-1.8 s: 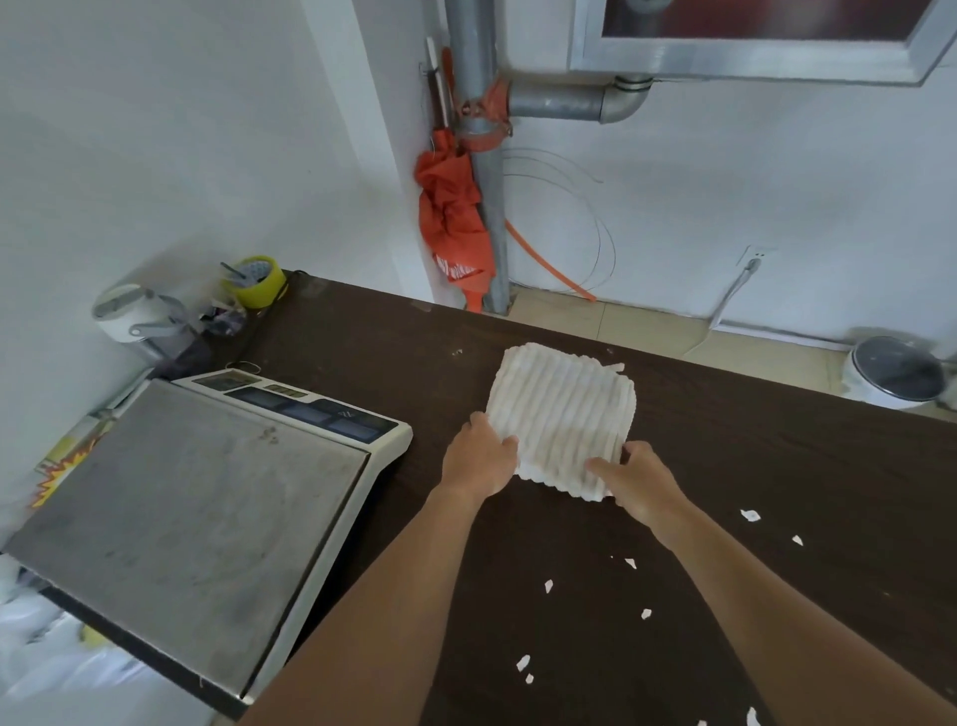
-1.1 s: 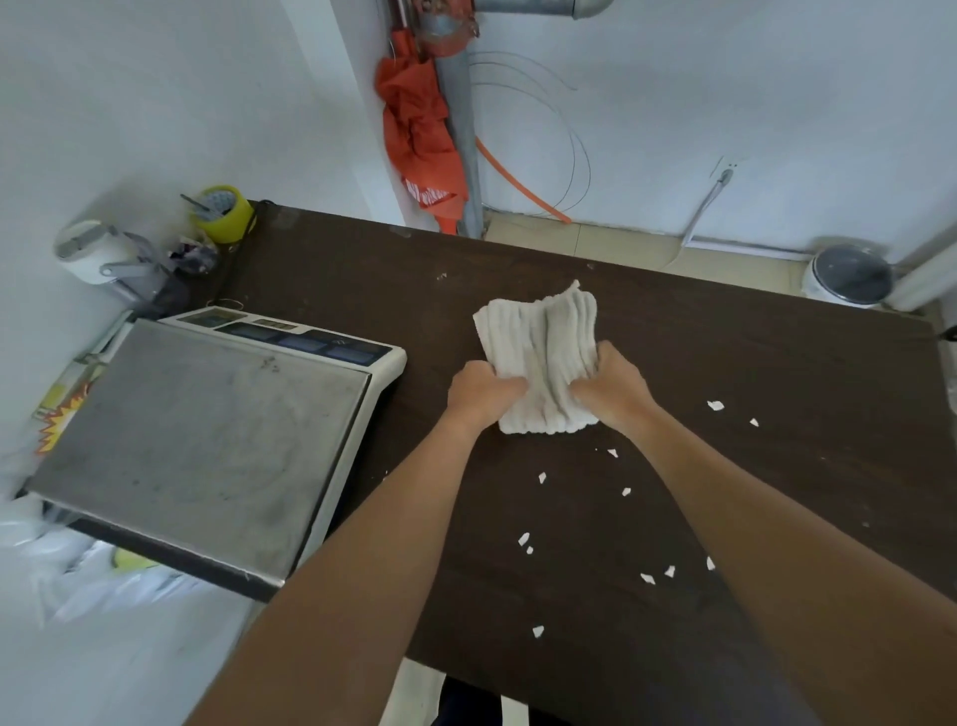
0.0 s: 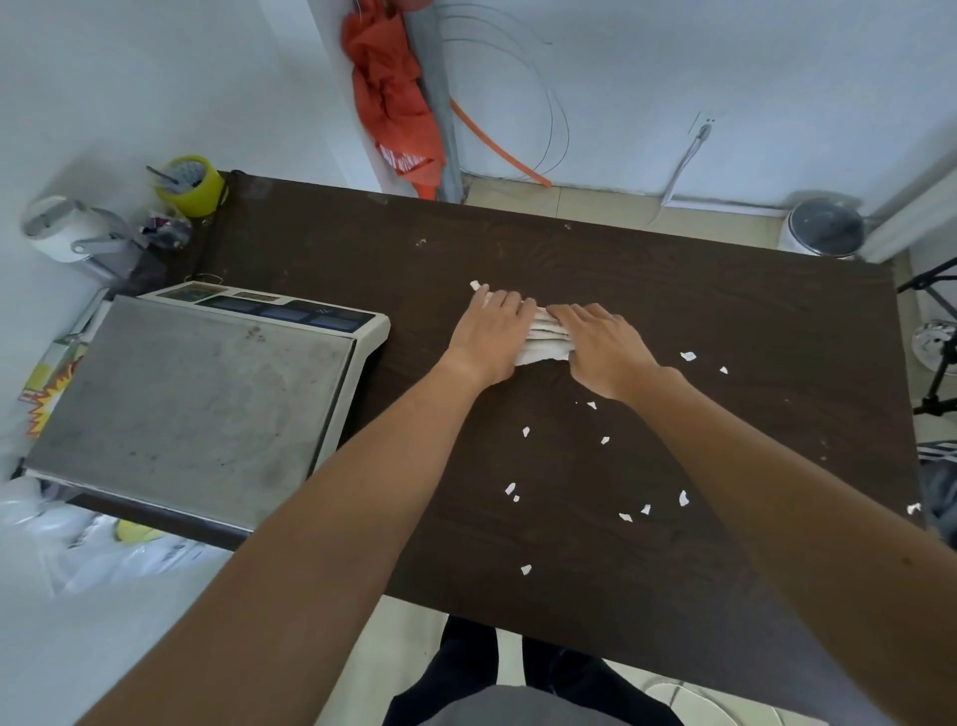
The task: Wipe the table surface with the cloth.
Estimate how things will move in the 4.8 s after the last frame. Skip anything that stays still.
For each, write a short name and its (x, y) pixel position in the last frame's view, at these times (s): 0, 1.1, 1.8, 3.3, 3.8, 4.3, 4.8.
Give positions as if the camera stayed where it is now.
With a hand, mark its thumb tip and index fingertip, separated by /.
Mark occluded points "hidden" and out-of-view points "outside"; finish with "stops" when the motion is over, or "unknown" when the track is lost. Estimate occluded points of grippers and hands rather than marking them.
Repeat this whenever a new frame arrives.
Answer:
white ribbed cloth: (544, 335) (556, 436) (539, 506) (582, 547) (565, 510) (490, 437) (426, 421)
left hand: (509, 360)/(526, 300) (526, 462)/(531, 422) (510, 522)/(521, 482) (599, 577)/(564, 555) (553, 535)/(530, 515) (445, 448)/(449, 409) (394, 464)/(396, 416)
right hand: (578, 353)/(555, 309) (599, 448)/(567, 415) (590, 521)/(558, 477) (611, 503)/(574, 501) (601, 473)/(560, 473) (520, 444)/(505, 405) (465, 428)/(456, 394)

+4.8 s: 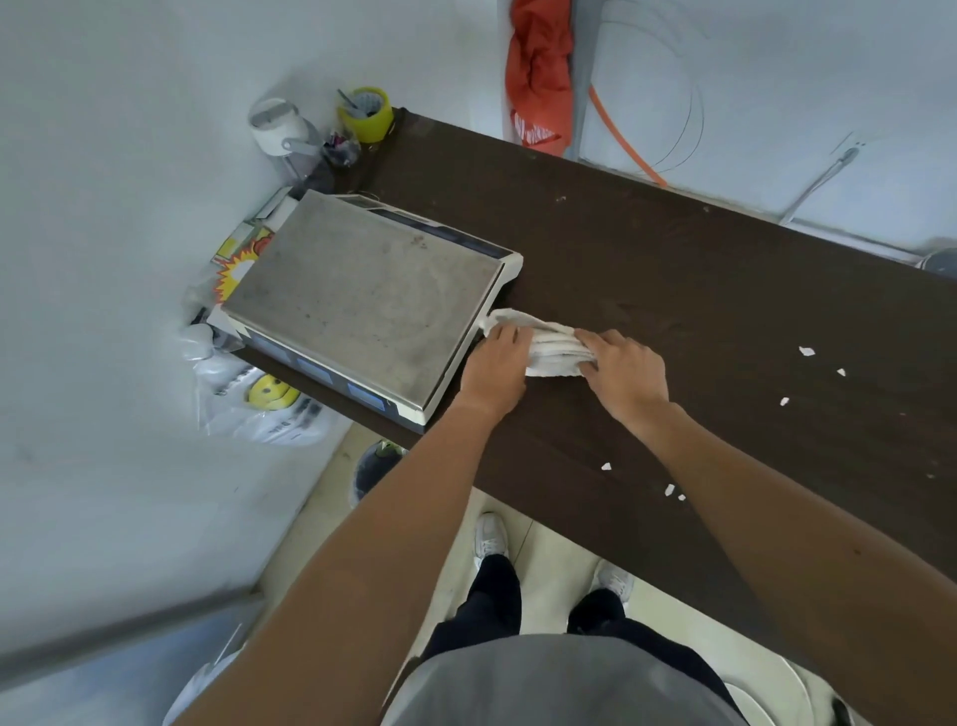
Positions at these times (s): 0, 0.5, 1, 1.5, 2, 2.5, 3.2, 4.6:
white ribbed cloth: (550, 349) (507, 407) (598, 471) (710, 497) (714, 434) (711, 452) (765, 332) (709, 229)
left hand: (511, 381)/(522, 339) (504, 453)/(488, 422) (606, 500)/(580, 485) (719, 521)/(692, 508) (689, 445)/(675, 441) (690, 455)/(682, 446) (726, 317)/(748, 305) (701, 251)/(688, 237)
right hand: (584, 362)/(581, 331) (545, 398)/(521, 381) (620, 432)/(587, 443) (742, 455)/(706, 464) (783, 413)/(723, 402) (773, 437)/(729, 424) (820, 351)/(791, 318) (747, 221)/(720, 207)

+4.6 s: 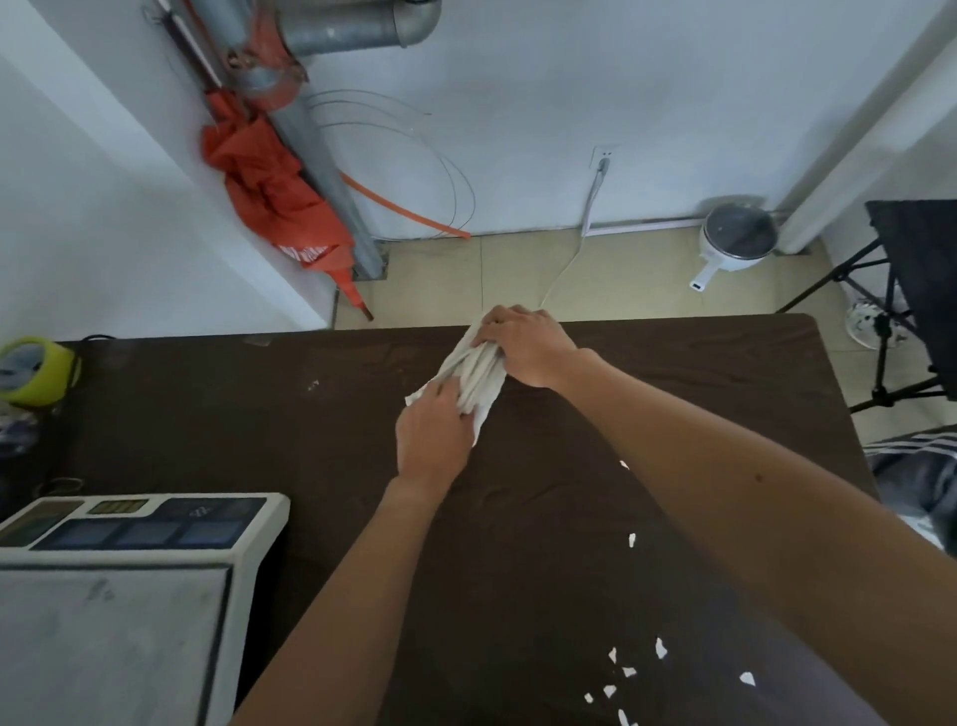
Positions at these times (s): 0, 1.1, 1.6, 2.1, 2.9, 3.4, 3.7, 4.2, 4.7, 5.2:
white ribbed cloth: (473, 374) (653, 488) (636, 601) (629, 651) (605, 578) (596, 574) (603, 582) (606, 535) (590, 466) (554, 398)
left hand: (473, 410)/(455, 394) (606, 487)/(633, 451) (584, 599)/(619, 563) (585, 638)/(600, 627) (563, 557)/(573, 535) (561, 544)/(568, 522) (571, 541)/(586, 530) (575, 494)/(587, 472) (554, 418)/(580, 405) (525, 390)/(519, 360)
right hand: (506, 350)/(475, 340) (708, 486)/(680, 472) (694, 607)/(670, 589) (696, 654)/(675, 631) (642, 593)/(649, 525) (617, 654)/(642, 539) (604, 638)/(648, 542) (671, 624)/(651, 488) (622, 504)/(626, 436) (582, 400)/(586, 385)

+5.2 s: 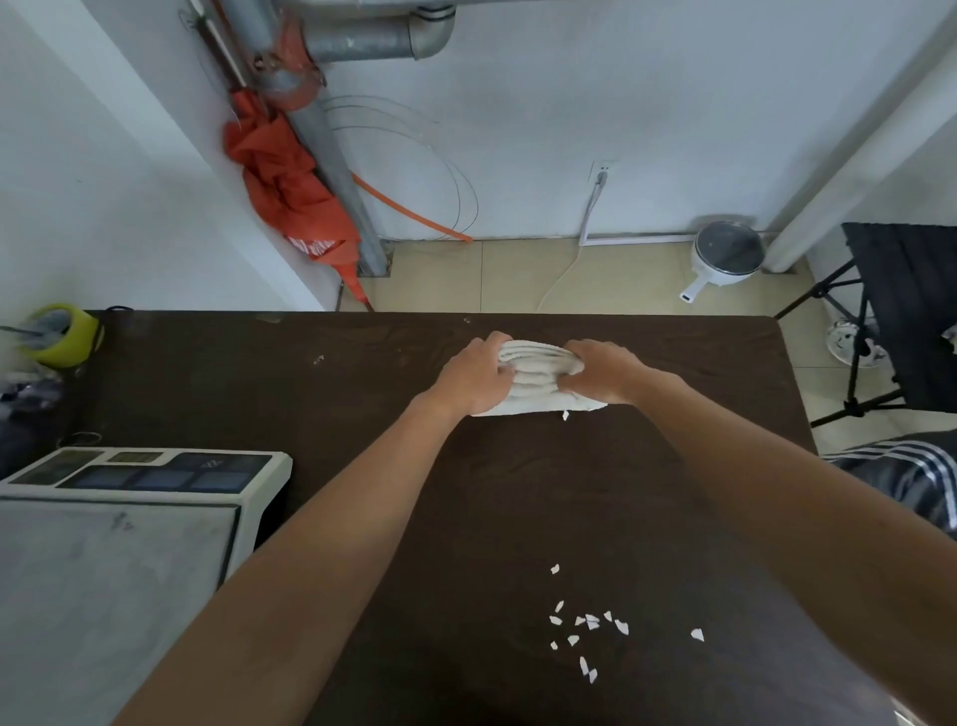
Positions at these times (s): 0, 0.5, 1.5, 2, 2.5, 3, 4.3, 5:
white ribbed cloth: (537, 377) (522, 342) (568, 488) (590, 551) (577, 450) (606, 335) (803, 519) (700, 608)
left hand: (511, 368)/(508, 343) (504, 352)/(483, 321) (549, 506)/(537, 488) (572, 564)/(557, 540) (551, 435)/(540, 414) (576, 351)/(567, 319) (755, 515)/(748, 489) (654, 534)/(665, 536)
right hand: (562, 380)/(567, 368) (546, 342)/(547, 319) (604, 492)/(590, 463) (632, 553)/(614, 524) (613, 436)/(600, 410) (645, 334)/(633, 306) (851, 548)/(835, 516) (716, 644)/(727, 634)

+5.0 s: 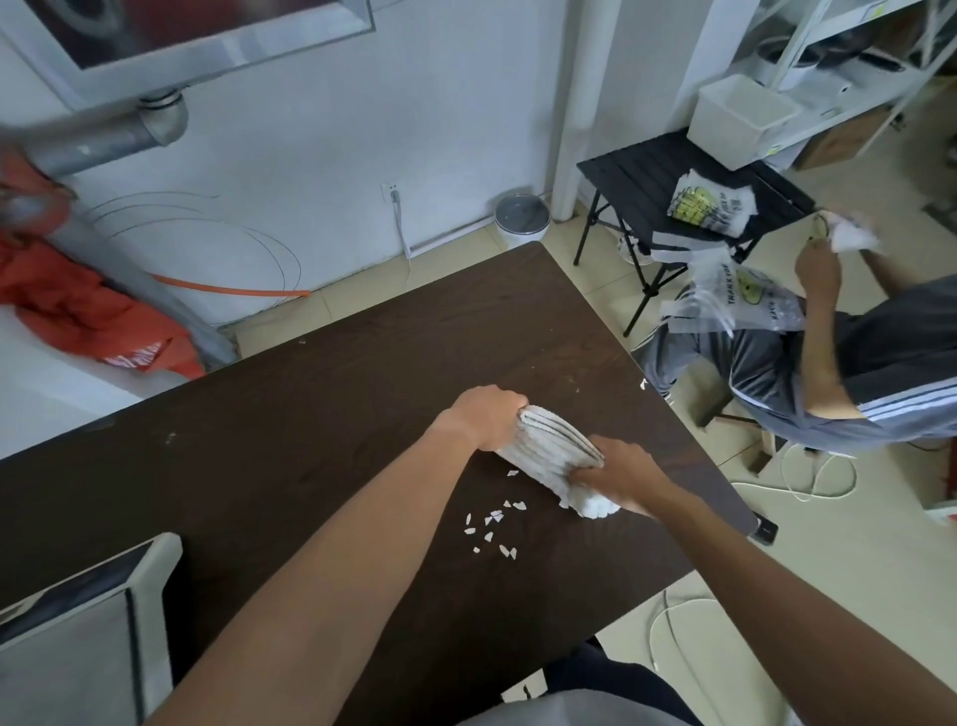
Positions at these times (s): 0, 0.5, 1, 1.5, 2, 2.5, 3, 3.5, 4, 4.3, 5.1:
white ribbed cloth: (553, 455) (557, 370) (506, 408) (423, 370) (419, 461) (512, 525) (534, 441) (543, 504) (549, 526) (600, 481) (645, 428)
left hand: (501, 422)/(513, 421) (505, 362)/(517, 345) (455, 385)/(472, 369) (370, 398)/(381, 367) (408, 506)/(387, 467) (505, 571)/(482, 526) (493, 459)/(487, 432) (494, 491)/(525, 464) (507, 499)/(533, 471) (551, 454)/(573, 426) (595, 421)/(614, 398)
right hand: (570, 471)/(579, 463) (590, 382)/(582, 356) (539, 425)/(553, 423) (463, 378)/(448, 355) (460, 439)/(426, 426) (551, 499)/(518, 481) (570, 436)/(551, 411) (565, 534)/(577, 520) (570, 562)/(583, 542) (635, 511)/(634, 486) (685, 450)/(680, 421)

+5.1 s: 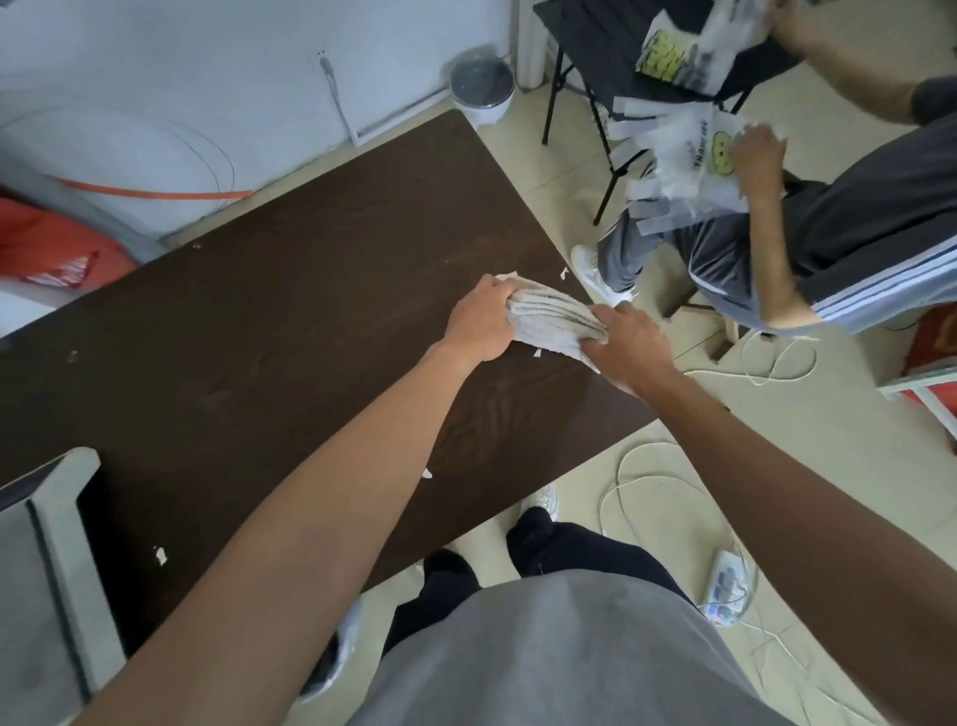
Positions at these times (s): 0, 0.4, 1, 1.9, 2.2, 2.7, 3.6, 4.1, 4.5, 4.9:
white ribbed cloth: (552, 320) (596, 371) (457, 442) (378, 381) (351, 448) (347, 344) (312, 457) (370, 467) (319, 495) (340, 515)
left hand: (498, 316)/(523, 290) (542, 352)/(574, 331) (421, 405)/(451, 404) (328, 396)/(345, 359) (303, 469)/(316, 430) (302, 384)/(302, 345) (324, 509)/(293, 483) (324, 509)/(317, 462) (293, 567)/(279, 522) (347, 575)/(312, 549)
right hand: (589, 340)/(590, 311) (619, 402)/(636, 388) (455, 478)/(482, 472) (415, 402)/(424, 375) (381, 462)/(383, 439) (391, 340)/(375, 313) (346, 408)/(314, 410) (411, 462)/(410, 451) (353, 467)/(331, 459) (357, 464)/(334, 472)

